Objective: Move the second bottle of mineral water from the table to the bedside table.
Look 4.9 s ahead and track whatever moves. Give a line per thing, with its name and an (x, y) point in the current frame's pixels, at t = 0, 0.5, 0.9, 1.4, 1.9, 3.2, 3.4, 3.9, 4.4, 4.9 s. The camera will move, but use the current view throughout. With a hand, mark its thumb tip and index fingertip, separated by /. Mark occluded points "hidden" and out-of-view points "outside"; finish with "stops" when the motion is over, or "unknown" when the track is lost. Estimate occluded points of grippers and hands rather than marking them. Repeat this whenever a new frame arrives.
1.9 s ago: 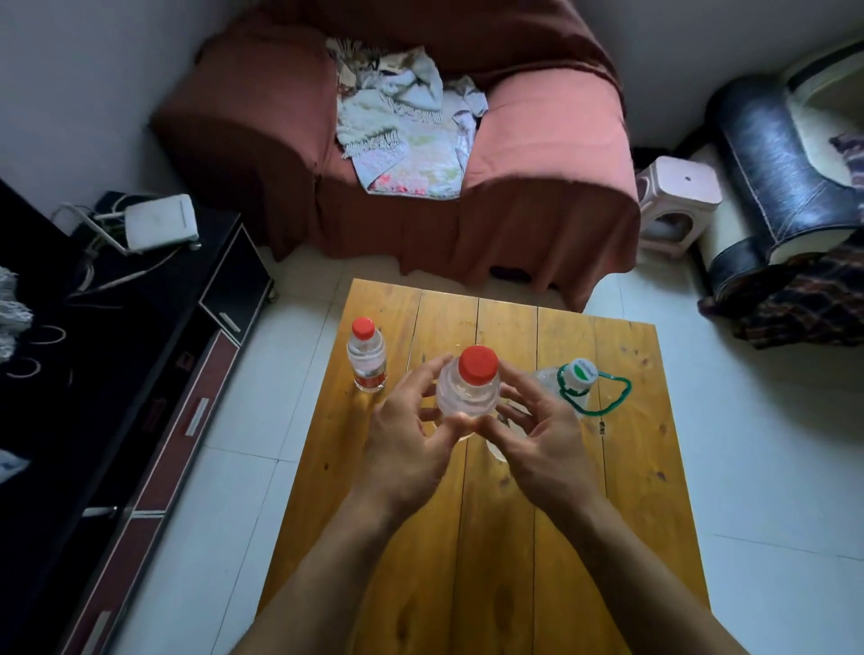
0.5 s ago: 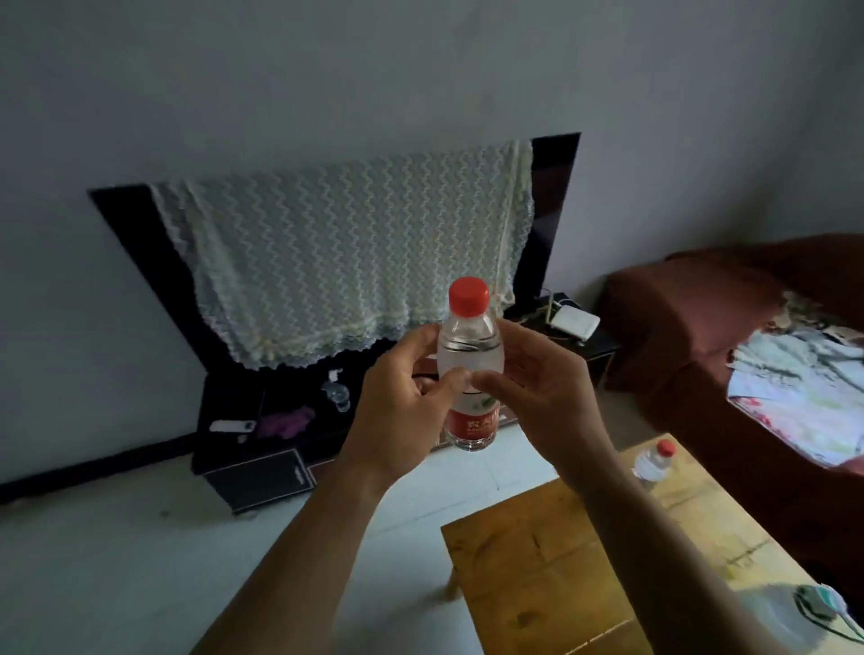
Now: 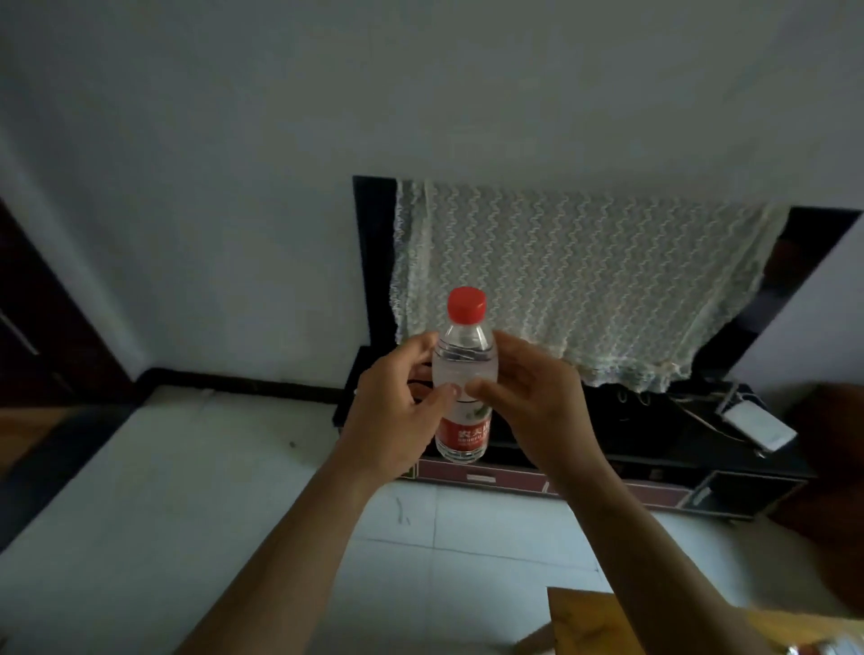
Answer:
small red-capped water bottle: (464, 378) (281, 376) outside hidden hidden hidden hidden hidden hidden hidden
left hand: (456, 382)/(446, 330) (287, 374)/(257, 336) outside unknown
right hand: (473, 386)/(473, 338) (292, 380)/(273, 333) (17, 610)/outside unknown

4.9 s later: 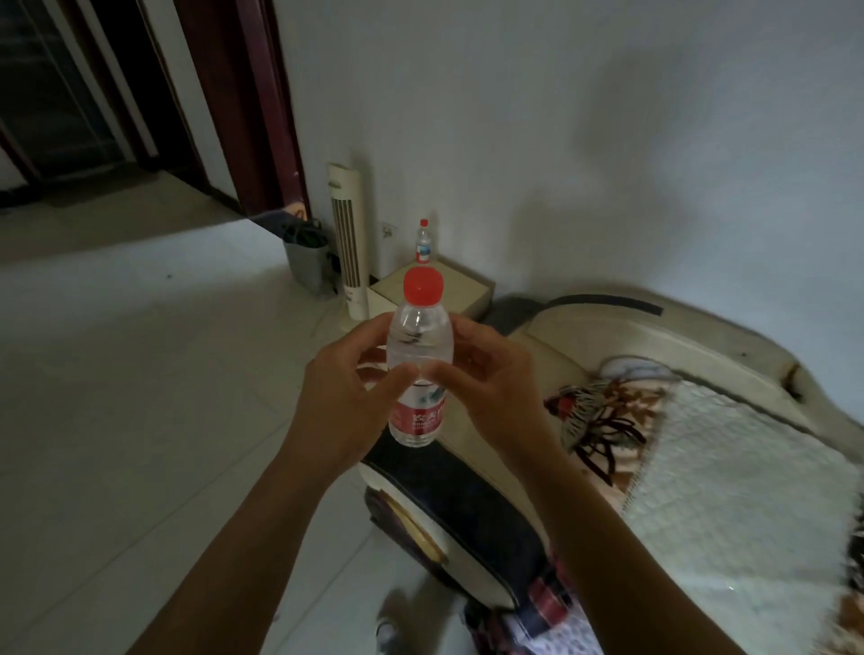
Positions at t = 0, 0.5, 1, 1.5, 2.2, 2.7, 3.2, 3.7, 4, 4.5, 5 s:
small red-capped water bottle: (419, 358) (339, 239) (285, 179) (326, 165) (396, 130) (423, 125) (450, 153) (452, 199) (450, 220) (447, 238) (444, 247)
left hand: (421, 362)/(418, 320) (339, 237)/(337, 210) (282, 177)/(277, 148) (320, 158)/(329, 144) (393, 125)/(402, 117) (420, 121)/(430, 113) (447, 149)/(455, 144) (448, 198)/(454, 194) (444, 224)/(451, 217) (442, 241)/(447, 234) (440, 249)/(445, 242)
right hand: (429, 362)/(436, 321) (348, 247)/(359, 220) (299, 193)/(316, 171) (334, 174)/(348, 159) (397, 133)/(415, 125) (425, 130)/(439, 120) (449, 158)/(463, 152) (449, 205)/(461, 195) (444, 223)/(456, 215) (442, 241)/(454, 236) (439, 247)/(451, 248)

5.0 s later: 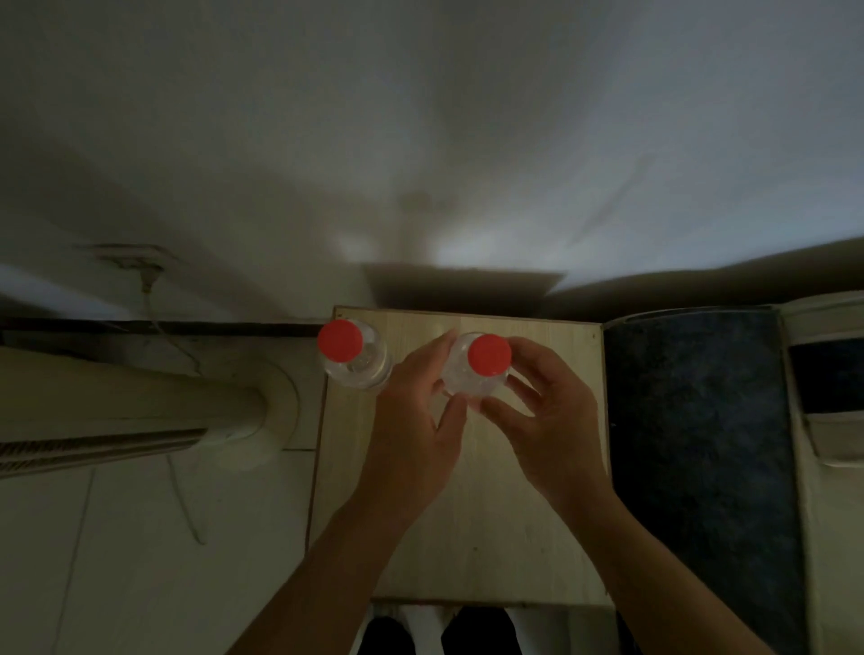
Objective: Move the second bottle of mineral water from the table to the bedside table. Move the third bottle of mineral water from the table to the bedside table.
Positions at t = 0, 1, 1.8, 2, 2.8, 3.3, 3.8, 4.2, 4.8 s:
left hand: (467, 390)/(451, 330) (526, 274)/(452, 164) unknown
right hand: (471, 397)/(491, 344) (600, 330)/(641, 217) unknown

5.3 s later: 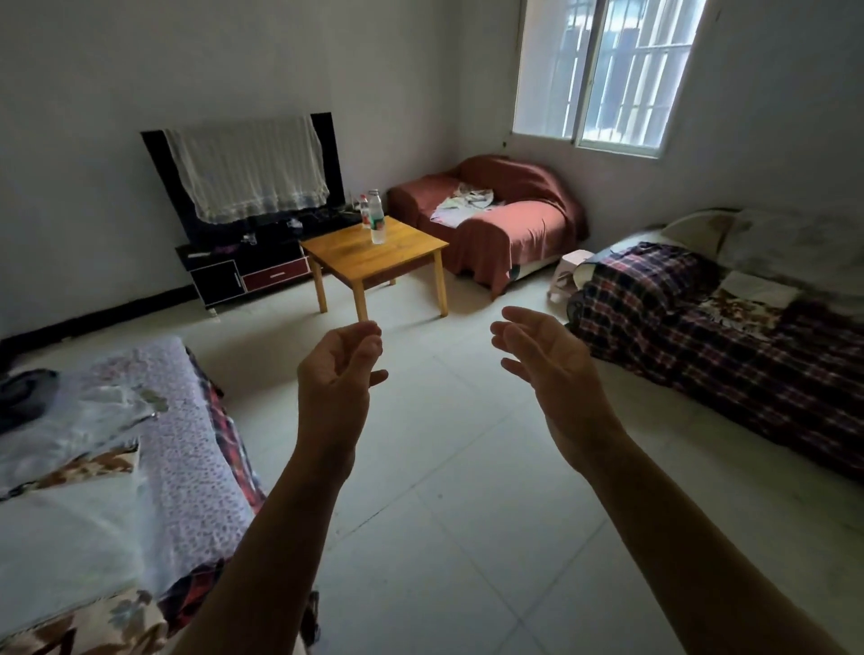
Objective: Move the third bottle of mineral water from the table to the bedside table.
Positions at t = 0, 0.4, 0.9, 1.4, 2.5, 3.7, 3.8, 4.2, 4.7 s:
left hand: (367, 338)/(375, 325) (384, 287)/(390, 280) (395, 213)/(395, 213) (377, 189)/(379, 191) (309, 149)/(311, 154) (252, 141)/(256, 144) (251, 140)/(253, 141) (255, 136)/(257, 138) (278, 131)/(282, 133)
right hand: (506, 329)/(500, 313) (477, 272)/(476, 266) (460, 196)/(460, 201) (424, 176)/(427, 182) (337, 148)/(336, 149) (275, 133)/(276, 133) (274, 132)/(275, 132) (279, 134)/(281, 134) (293, 130)/(300, 131)

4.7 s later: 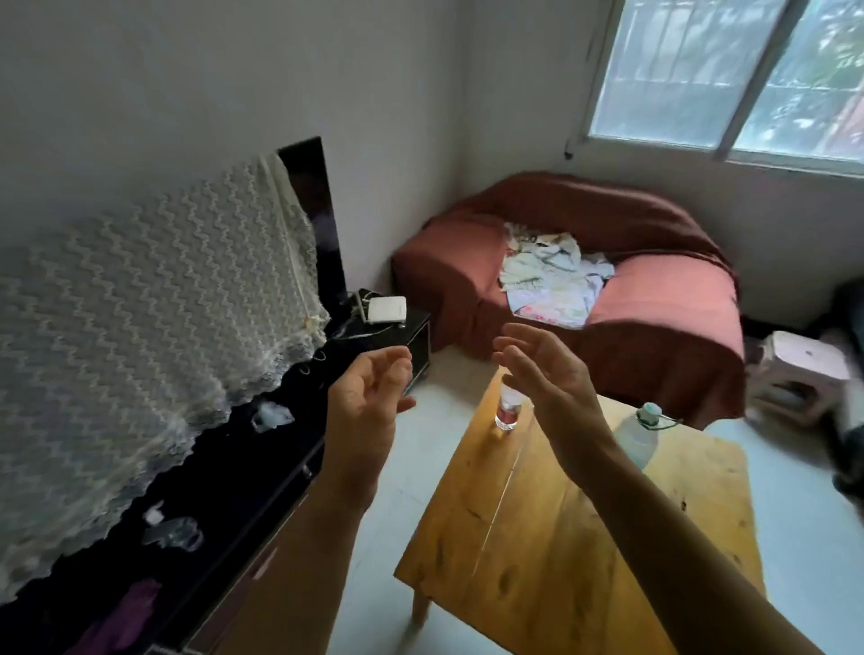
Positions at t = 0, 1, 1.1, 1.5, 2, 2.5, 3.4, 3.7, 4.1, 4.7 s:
small red-capped water bottle: (509, 402) (509, 402) (509, 402) (509, 402) (517, 399) (518, 396) (548, 310) (569, 315) (617, 358) (703, 459)
left hand: (405, 363)/(411, 355) (507, 302)/(508, 299) (506, 313)/(507, 310) (506, 345)/(509, 340) (512, 394)/(519, 376) (512, 391)/(518, 372) (536, 300)/(550, 278) (555, 303)/(575, 276) (597, 344)/(630, 307) (665, 428)/(743, 390)
right hand: (506, 350)/(503, 327) (550, 309)/(559, 302) (548, 315)/(558, 312) (520, 357)/(540, 350) (506, 394)/(530, 384) (508, 388)/(529, 380) (534, 298)/(565, 292) (555, 302)/(592, 296) (604, 347)/(660, 339) (672, 438)/(775, 446)

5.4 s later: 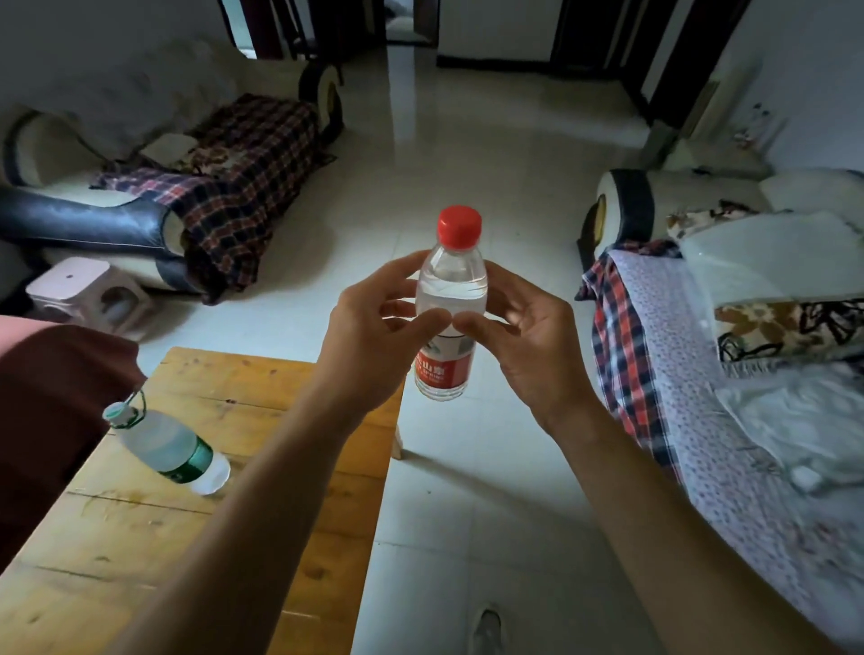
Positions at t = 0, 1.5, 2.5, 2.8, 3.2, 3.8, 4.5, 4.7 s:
small red-capped water bottle: (450, 305) (600, 128) (595, 52) (590, 50) (607, 30) (618, 20) (648, 10) (664, 4)
left hand: (445, 309)/(433, 248) (598, 124)/(601, 101) (592, 49)/(596, 32) (587, 46)/(591, 32) (605, 28)/(609, 15) (616, 16)/(621, 4) (646, 5)/outside (662, 0)/outside
right hand: (456, 312)/(471, 258) (602, 128)/(618, 113) (596, 55)/(606, 43) (592, 54)/(602, 45) (609, 29)/(618, 27) (619, 23)/(625, 18) (648, 13)/(658, 6) (664, 5)/outside

